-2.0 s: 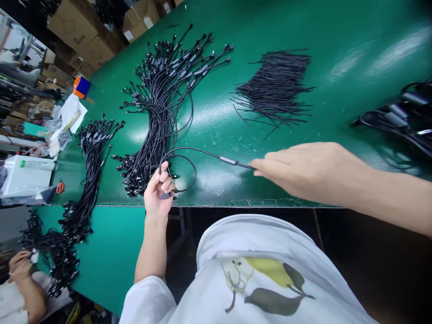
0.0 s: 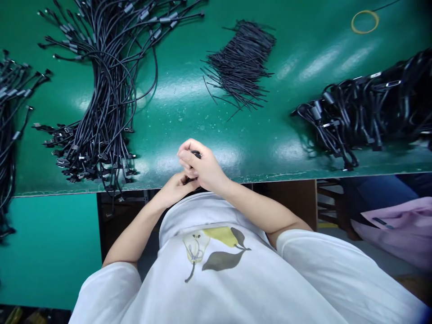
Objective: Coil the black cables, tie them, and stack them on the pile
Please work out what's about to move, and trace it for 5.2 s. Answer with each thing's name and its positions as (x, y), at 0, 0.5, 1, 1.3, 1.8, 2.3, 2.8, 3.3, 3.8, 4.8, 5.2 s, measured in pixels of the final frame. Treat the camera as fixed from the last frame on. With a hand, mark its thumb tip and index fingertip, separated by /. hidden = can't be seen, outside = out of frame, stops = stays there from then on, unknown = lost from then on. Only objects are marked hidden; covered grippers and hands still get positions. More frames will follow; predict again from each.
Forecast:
black cable: (192, 168) (194, 185) (204, 180) (207, 176) (201, 172) (199, 166) (203, 159) (189, 142) (198, 141) (176, 144) (178, 159)
black twist tie: hidden hidden hidden hidden hidden hidden hidden hidden (196, 153) (177, 150) (178, 160)
left hand: (200, 183)/(201, 183) (177, 185)/(203, 190) (199, 187)/(207, 185) (203, 184)/(209, 184) (202, 175)/(206, 183) (197, 161)/(201, 175) (207, 161)/(205, 171) (194, 148)/(196, 153) (196, 149)/(200, 144) (175, 153)/(180, 149) (167, 155)/(188, 152)
right hand: (177, 151)/(182, 155) (180, 134)/(182, 149) (186, 138)/(187, 149) (187, 142)/(189, 150) (182, 138)/(186, 149) (182, 118)/(181, 130) (206, 109)/(190, 137) (262, 96)/(260, 99) (201, 157)/(198, 161) (181, 149)/(189, 156) (183, 160)/(188, 167)

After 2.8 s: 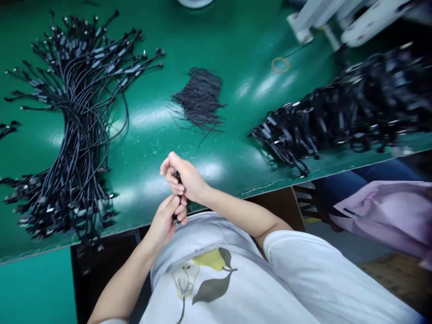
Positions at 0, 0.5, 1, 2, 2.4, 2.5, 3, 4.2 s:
black cable: (178, 193) (163, 177) (172, 174) (150, 182) (154, 197) (156, 197) (157, 191) (171, 178)
black twist tie: hidden hidden (172, 186) (152, 187) (154, 198) (158, 196) (159, 194) (171, 178)
left hand: (182, 195)/(183, 203) (167, 184)/(171, 186) (170, 183)/(175, 175) (150, 191)/(155, 186) (140, 197)/(162, 189) (141, 207)/(168, 202) (156, 193)/(155, 172) (156, 172)/(167, 172)
right hand: (170, 151)/(162, 174) (222, 126)/(221, 128) (176, 190)/(176, 193) (156, 186)/(165, 190) (158, 197)/(166, 202) (160, 189)/(168, 195) (154, 195)/(167, 200) (179, 184)/(178, 169)

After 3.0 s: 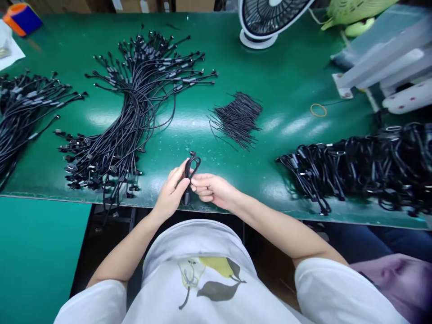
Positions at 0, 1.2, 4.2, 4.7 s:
black cable: (189, 177) (200, 172) hidden hidden
black cable: hidden hidden (186, 152) (180, 174)
black twist tie: (190, 181) (200, 172) hidden hidden
left hand: (189, 178)/(190, 162) (194, 161)/(198, 166) (139, 179)/(148, 184) (147, 176)/(153, 189)
right hand: (187, 179)/(194, 189) (206, 179)/(206, 168) unknown

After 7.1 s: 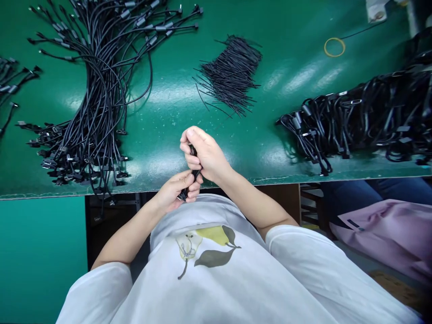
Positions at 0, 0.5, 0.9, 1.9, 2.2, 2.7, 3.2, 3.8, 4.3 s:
black cable: (192, 171) (191, 174) (193, 174) (181, 138) (179, 146) (184, 144) (189, 171) (187, 162) (183, 164)
black twist tie: hidden hidden hidden hidden hidden (179, 151) hidden hidden (183, 160)
left hand: (196, 173)/(200, 181) (198, 165)/(197, 176) (199, 167)/(198, 180) (183, 142)/(186, 151) (183, 148)/(187, 148) (181, 154)/(185, 152) (193, 168)/(188, 175) (188, 152)/(188, 152) (184, 156)/(195, 155)
right hand: (187, 125)/(185, 140) (192, 141)/(186, 148) (199, 170)/(200, 168) (244, 69)/(242, 64) (236, 73)/(233, 76) (187, 160)/(185, 161) (186, 179)/(191, 174) (191, 163)/(190, 160) (190, 153)/(194, 162)

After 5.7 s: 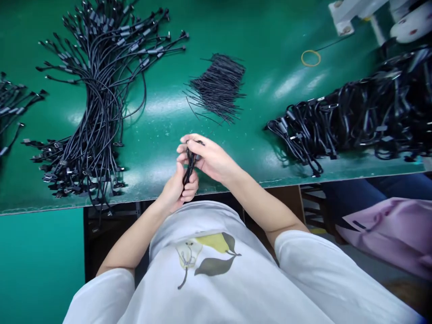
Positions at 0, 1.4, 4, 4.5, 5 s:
black cable: hidden hidden (167, 107) (186, 164) (161, 141)
left hand: (183, 156)/(190, 179) (53, 167)/(55, 157) (144, 179)/(154, 184) (157, 174)/(166, 183) (120, 149)/(129, 156)
right hand: (182, 142)/(181, 146) (209, 142)/(200, 141) (233, 184)/(230, 189) (220, 148)/(217, 150) (241, 151)/(234, 142)

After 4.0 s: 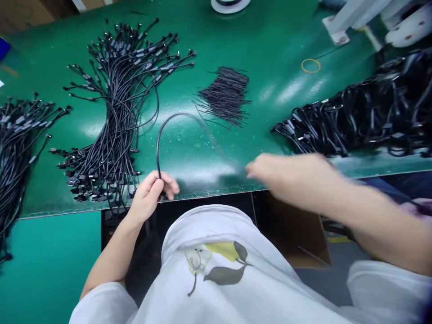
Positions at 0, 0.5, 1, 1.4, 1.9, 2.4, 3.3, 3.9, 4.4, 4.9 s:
black cable: (186, 115) (203, 165) (178, 145) (200, 165) (202, 169) (204, 178) (215, 176) (220, 171) (217, 176) (197, 155)
left hand: (165, 180)/(173, 185) (179, 174)/(186, 182) (141, 154)/(150, 159) (198, 173)/(200, 177) (198, 172)/(197, 189) (207, 184)/(208, 193) (217, 179)/(220, 188) (220, 174)/(217, 187) (217, 176)/(216, 187) (202, 161)/(203, 169)
right hand: (248, 184)/(245, 189) (234, 150)/(230, 152) (254, 153)/(245, 145) (209, 183)/(211, 186) (210, 146)/(204, 161) (208, 142)/(198, 154) (219, 132)/(206, 154) (226, 125)/(220, 149) (216, 135)/(214, 155) (247, 89)/(243, 92)

